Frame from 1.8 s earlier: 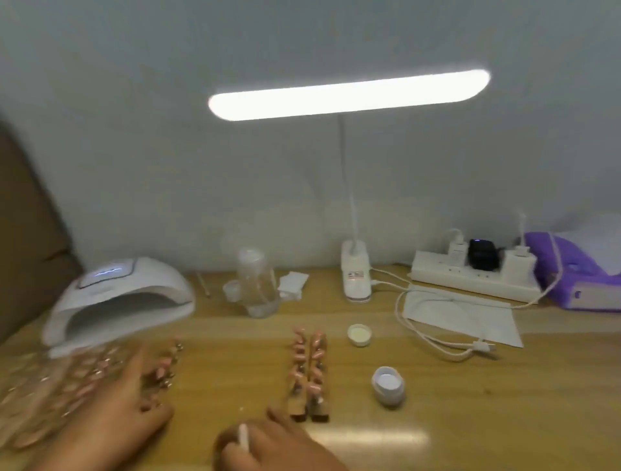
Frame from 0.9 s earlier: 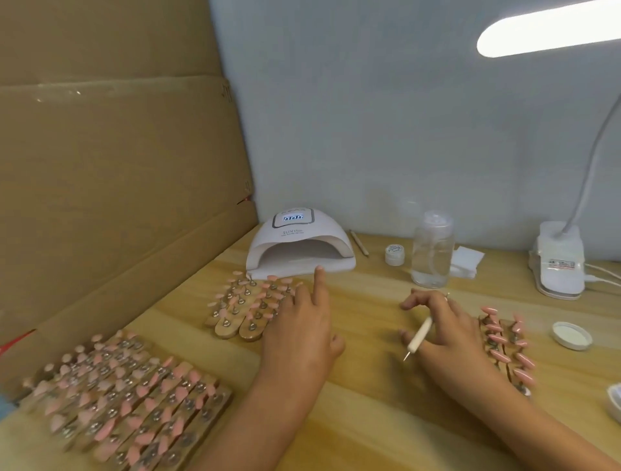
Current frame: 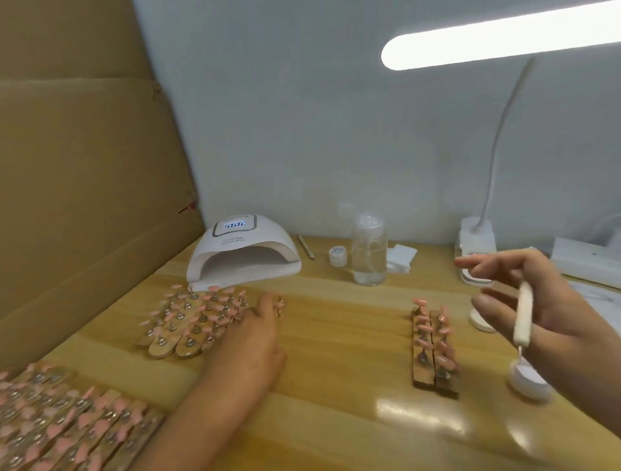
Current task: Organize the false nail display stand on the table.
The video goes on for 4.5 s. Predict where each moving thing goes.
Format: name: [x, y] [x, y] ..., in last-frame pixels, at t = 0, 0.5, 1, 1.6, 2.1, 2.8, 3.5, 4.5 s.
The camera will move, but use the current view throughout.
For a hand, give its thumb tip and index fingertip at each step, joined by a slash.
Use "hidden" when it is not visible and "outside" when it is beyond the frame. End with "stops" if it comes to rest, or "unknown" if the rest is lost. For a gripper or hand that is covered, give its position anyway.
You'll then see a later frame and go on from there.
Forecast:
cream dotting pen: [524, 311] [487, 379] [481, 346] [448, 362] [267, 355] [265, 362] [279, 329] [372, 328]
wooden nail stand strip: [277, 316] [400, 344] [422, 322] [406, 317] stops
wooden nail stand strip: [444, 354] [444, 354] [463, 328] [439, 313] stops
clear nail stand strip: [155, 320] [155, 320] [155, 320] [155, 320] [155, 320] [137, 316] hidden [94, 315]
left hand: [279, 340]/[274, 290] [410, 384]/[386, 286] [423, 356]/[407, 265] [201, 286]/[204, 277] [130, 325]/[118, 326] [125, 340]/[133, 300] [157, 277]/[159, 286] [250, 263]/[250, 257]
right hand: [462, 321]/[456, 278] [439, 397]/[460, 353] [435, 355]/[462, 321] [377, 377]/[401, 359] [255, 363]/[256, 345] [246, 365]/[254, 354] [256, 328]/[260, 317] [356, 333]/[353, 316]

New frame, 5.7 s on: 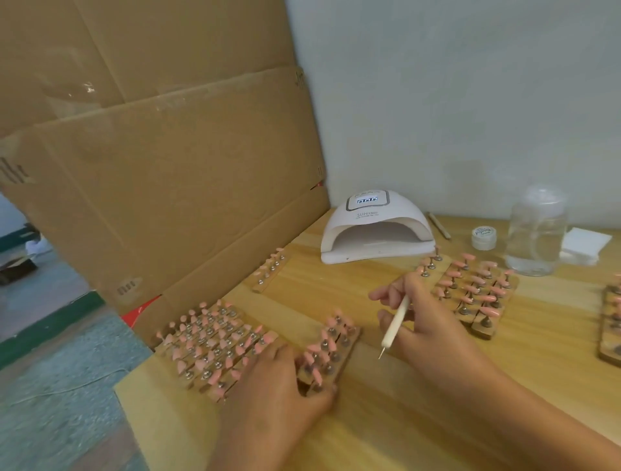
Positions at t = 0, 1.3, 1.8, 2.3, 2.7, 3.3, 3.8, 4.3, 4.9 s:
cream dotting pen: [398, 320] [402, 329] [400, 333] [400, 332] [399, 334] stops
clear nail stand strip: [330, 354] [272, 269] stops
clear nail stand strip: [250, 359] [250, 359] [275, 357] [313, 306] [293, 270] [285, 273] stops
left hand: [341, 382]/[312, 360] [252, 282]/[231, 274] [272, 393]/[255, 387] [307, 314]/[283, 278] [293, 278]/[281, 245] [283, 284]/[252, 244] [281, 260]/[246, 218] [215, 409]/[131, 376] [237, 382]/[167, 348]
right hand: [380, 312]/[392, 309] [389, 325]/[395, 324] [389, 334]/[389, 329] [390, 336]/[388, 329] [389, 336]/[385, 328] [387, 335]/[384, 329] [387, 337]/[386, 328] [385, 336]/[381, 330] [383, 336]/[381, 331]

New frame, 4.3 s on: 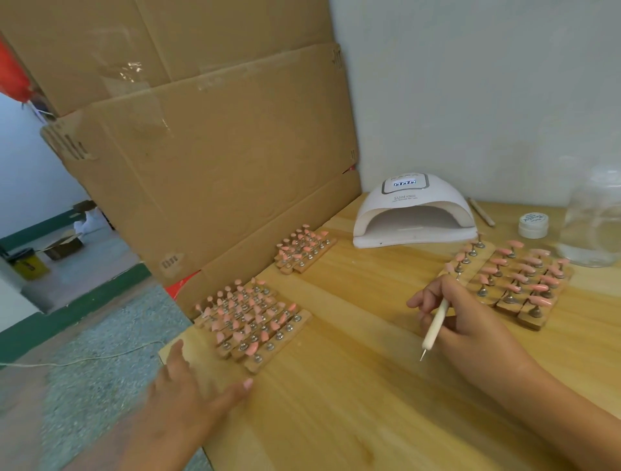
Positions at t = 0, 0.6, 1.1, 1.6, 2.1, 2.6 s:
bunch of clear nail stand strips: [262, 328] [265, 327] [268, 328] [353, 296] [367, 268] [369, 266]
left hand: [251, 378]/[175, 343] [271, 356]/[205, 320] [279, 364]/[217, 315] [361, 322]/[301, 270] [378, 287]/[319, 252] [378, 286]/[319, 249]

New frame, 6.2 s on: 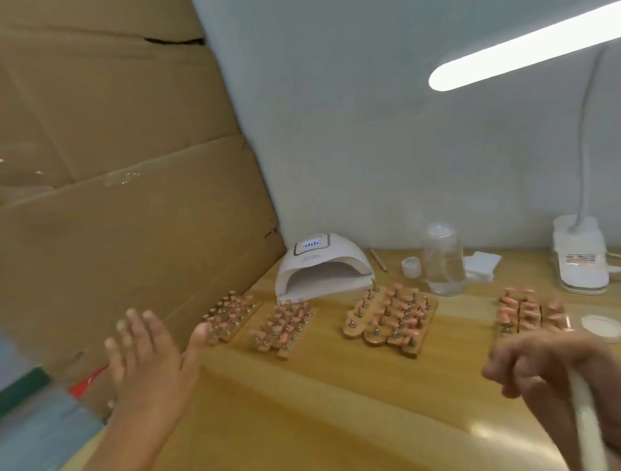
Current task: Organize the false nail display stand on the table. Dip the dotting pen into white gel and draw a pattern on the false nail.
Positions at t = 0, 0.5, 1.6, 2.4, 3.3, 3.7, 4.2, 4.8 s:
cream dotting pen: [585, 422] outside outside outside outside outside outside outside
wooden nail stand strip: [556, 320] [556, 320] [556, 320] [556, 320] [583, 333] outside outside outside
pink false nail on metal holder: hidden hidden [565, 297] [565, 297] [579, 297] outside [619, 421] [576, 450]
left hand: [209, 330]/[151, 304] [411, 362]/[397, 303] outside outside [608, 434]/[597, 422] outside outside outside
right hand: [482, 374]/[497, 394] [549, 387]/[528, 403] outside outside outside outside outside outside

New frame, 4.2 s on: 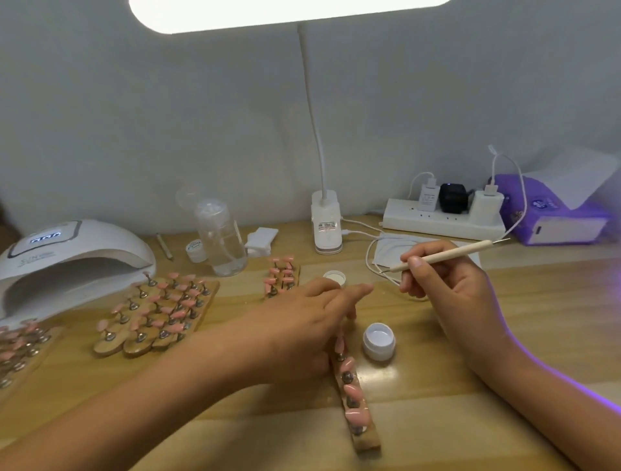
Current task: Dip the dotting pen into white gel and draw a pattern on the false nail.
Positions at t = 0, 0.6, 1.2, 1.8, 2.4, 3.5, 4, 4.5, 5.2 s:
cream dotting pen: [444, 255] [439, 255] [440, 254] [433, 260] [396, 286] [452, 277] [458, 319] stops
wooden nail stand strip: [353, 390] [325, 434] outside [415, 464] [409, 457] stops
pink false nail on metal holder: [311, 366] [275, 412] [341, 429] [399, 396] [335, 314] [354, 325] [369, 347] stops
left hand: [340, 329]/[379, 265] [292, 432]/[321, 365] [350, 444]/[376, 407] [407, 416]/[405, 397] [347, 324]/[351, 322] [361, 339]/[365, 330] [382, 361]/[381, 356] [378, 366]/[380, 359] [377, 364]/[380, 359]
right hand: [409, 259]/[402, 259] [407, 257]/[399, 260] [409, 254]/[402, 259] [397, 265]/[396, 271] [371, 298]/[371, 306] [386, 267]/[412, 277] [398, 308]/[422, 324] [390, 314]/[414, 331] [387, 318]/[413, 329]

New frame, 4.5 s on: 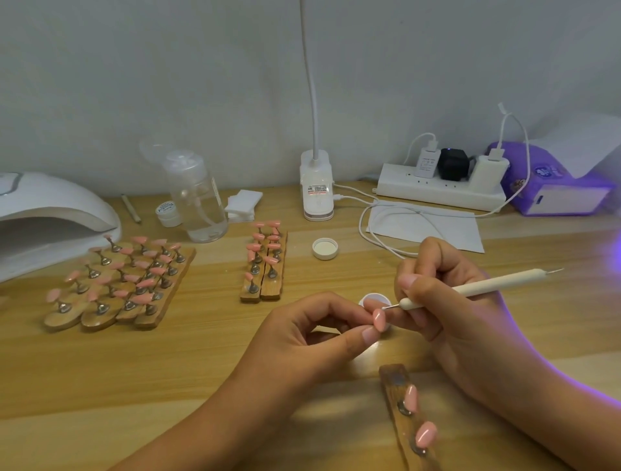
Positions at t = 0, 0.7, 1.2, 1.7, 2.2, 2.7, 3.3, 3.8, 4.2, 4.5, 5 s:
cream dotting pen: [474, 288] [469, 289] [469, 288] [467, 289] [467, 290] [473, 283] [421, 251] [399, 260] [443, 237] [483, 277] [465, 288]
pink false nail on metal holder: [379, 320] [379, 319] [379, 318] [378, 318] [378, 319] [379, 318] [351, 287] [356, 292] [358, 293] [367, 303] [371, 309]
left hand: [382, 340]/[383, 332] [379, 337]/[383, 332] [380, 336]/[383, 330] [380, 337]/[384, 331] [381, 335]/[383, 330] [390, 337]/[382, 328] [354, 304]/[362, 291] [358, 310]/[368, 297] [359, 311]/[369, 299] [367, 321]/[375, 312] [374, 327]/[379, 321]
right hand: [395, 282]/[423, 300] [390, 286]/[421, 299] [391, 282]/[419, 296] [393, 284]/[422, 298] [386, 287]/[421, 298] [392, 278]/[426, 290] [379, 267]/[376, 277] [364, 284]/[368, 289] [402, 246]/[392, 256] [412, 261]/[438, 274] [385, 281]/[425, 293]

